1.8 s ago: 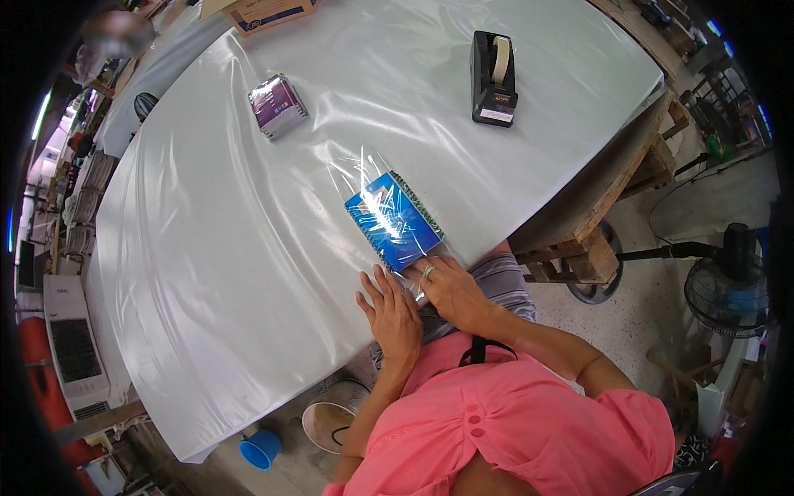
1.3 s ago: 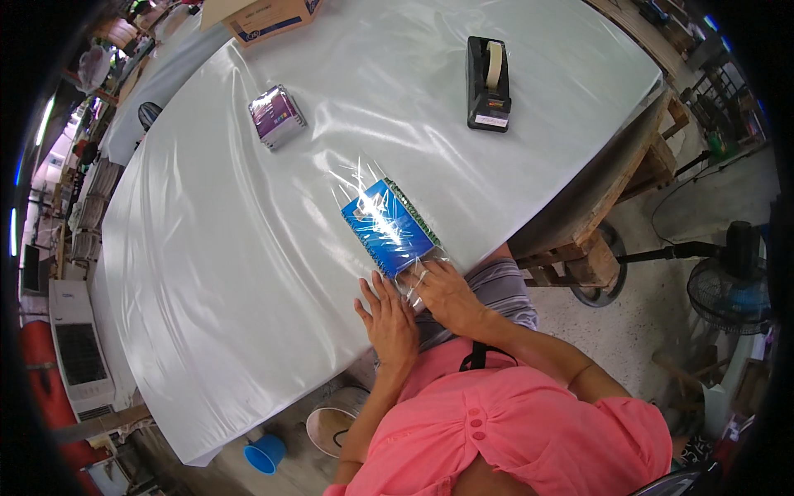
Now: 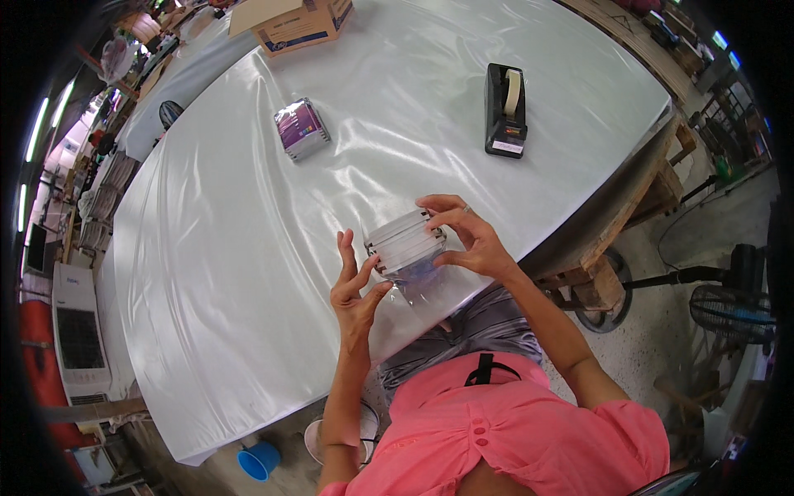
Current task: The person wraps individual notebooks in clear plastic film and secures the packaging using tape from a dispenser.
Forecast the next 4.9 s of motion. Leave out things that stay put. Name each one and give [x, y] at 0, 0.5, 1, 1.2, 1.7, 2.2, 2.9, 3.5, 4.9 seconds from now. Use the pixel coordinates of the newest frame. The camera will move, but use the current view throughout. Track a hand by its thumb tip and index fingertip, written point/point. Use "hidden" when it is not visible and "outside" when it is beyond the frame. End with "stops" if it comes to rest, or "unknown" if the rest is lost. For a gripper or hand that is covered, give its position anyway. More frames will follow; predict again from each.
blue spiral notebook stack in clear plastic film: [406, 246] [408, 248] [404, 240] [413, 235] [412, 236] [414, 231] [411, 239] stops
left hand: [395, 286]/[374, 253] [403, 290]/[372, 241] [382, 241]/[371, 224] [405, 280]/[370, 245] [406, 304]/[391, 282] [408, 306]/[391, 282] [388, 240]/[381, 221] [388, 267]/[358, 228] [400, 256]/[393, 226]
right hand: [434, 270]/[426, 224] [435, 293]/[428, 223] [408, 225]/[421, 211] [438, 228]/[452, 210] [431, 305]/[418, 286] [435, 305]/[422, 286] [413, 236]/[428, 195] [435, 252]/[441, 185] [418, 264]/[413, 226]

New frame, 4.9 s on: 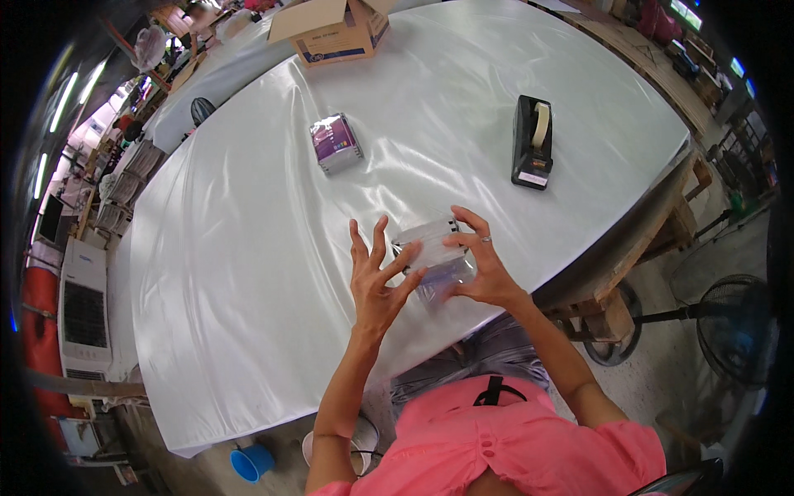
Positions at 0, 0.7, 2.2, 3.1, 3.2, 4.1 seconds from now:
left hand: [424, 276]/[421, 247] [420, 265]/[420, 245] [410, 241]/[395, 206] [419, 284]/[407, 239] [417, 289]/[407, 247] [418, 269]/[419, 248]
right hand: [441, 285]/[440, 248] [442, 260]/[445, 251] [446, 216]/[448, 199] [473, 231]/[437, 225] [495, 234]/[452, 231] [439, 260]/[440, 251]

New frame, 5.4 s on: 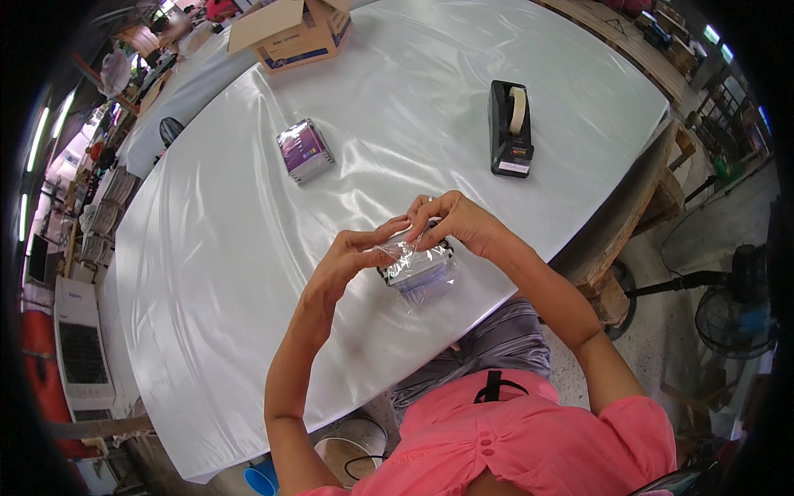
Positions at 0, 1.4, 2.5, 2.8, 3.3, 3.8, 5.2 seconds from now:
blue spiral notebook stack in clear plastic film: [416, 262] hidden [420, 258] [422, 256] [424, 261] [417, 244] [425, 264]
right hand: [422, 254]/[411, 237] [523, 129]/[520, 131] [421, 277]/[429, 292] [421, 273]/[422, 287] [421, 281]/[441, 296] [425, 272]/[420, 258] [461, 289]/[437, 216]

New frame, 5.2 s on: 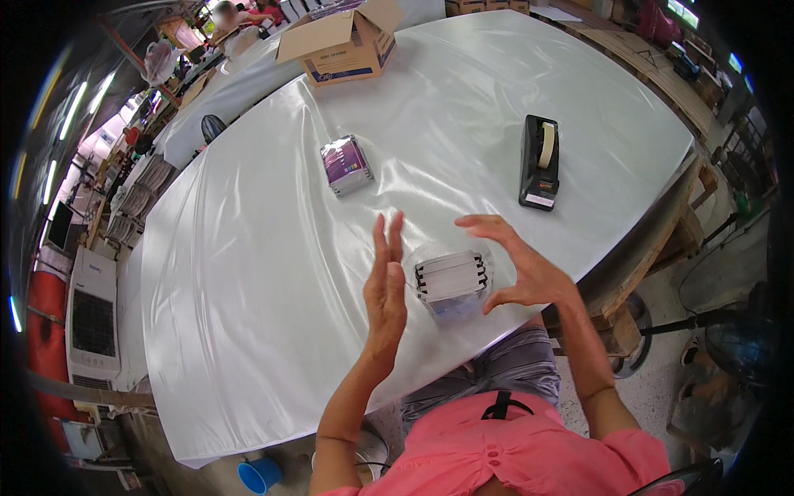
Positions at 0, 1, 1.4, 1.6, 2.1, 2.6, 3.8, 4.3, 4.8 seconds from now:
left hand: [425, 268]/[381, 216] [404, 248]/[396, 202] [415, 308]/[415, 282] [426, 310]/[436, 284] [413, 310]/[416, 285] [425, 312]/[441, 280] [434, 302]/[435, 265] [420, 318]/[419, 277] [445, 301]/[449, 277]
right hand: [481, 307]/[466, 237] [488, 297]/[490, 281] [457, 309]/[471, 303] [459, 308]/[471, 301] [475, 301]/[485, 295] [481, 299]/[489, 290] [466, 305]/[456, 278] [473, 300]/[467, 274] [462, 293]/[463, 285]

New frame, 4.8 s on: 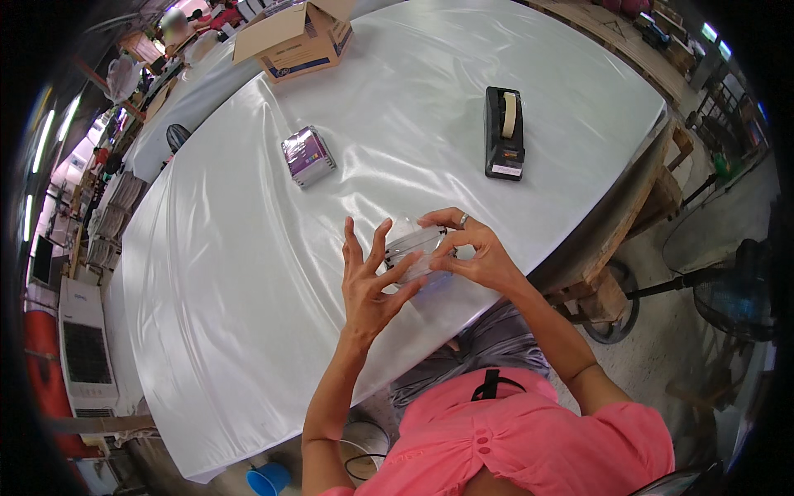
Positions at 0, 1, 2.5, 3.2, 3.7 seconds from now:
left hand: [417, 281]/[418, 256] [419, 254]/[374, 189] [407, 296]/[417, 237] [412, 288]/[429, 246] unknown
right hand: [432, 271]/[432, 262] [425, 254]/[428, 244] [450, 272]/[424, 250] [513, 136]/[523, 140] [510, 166]/[514, 163]

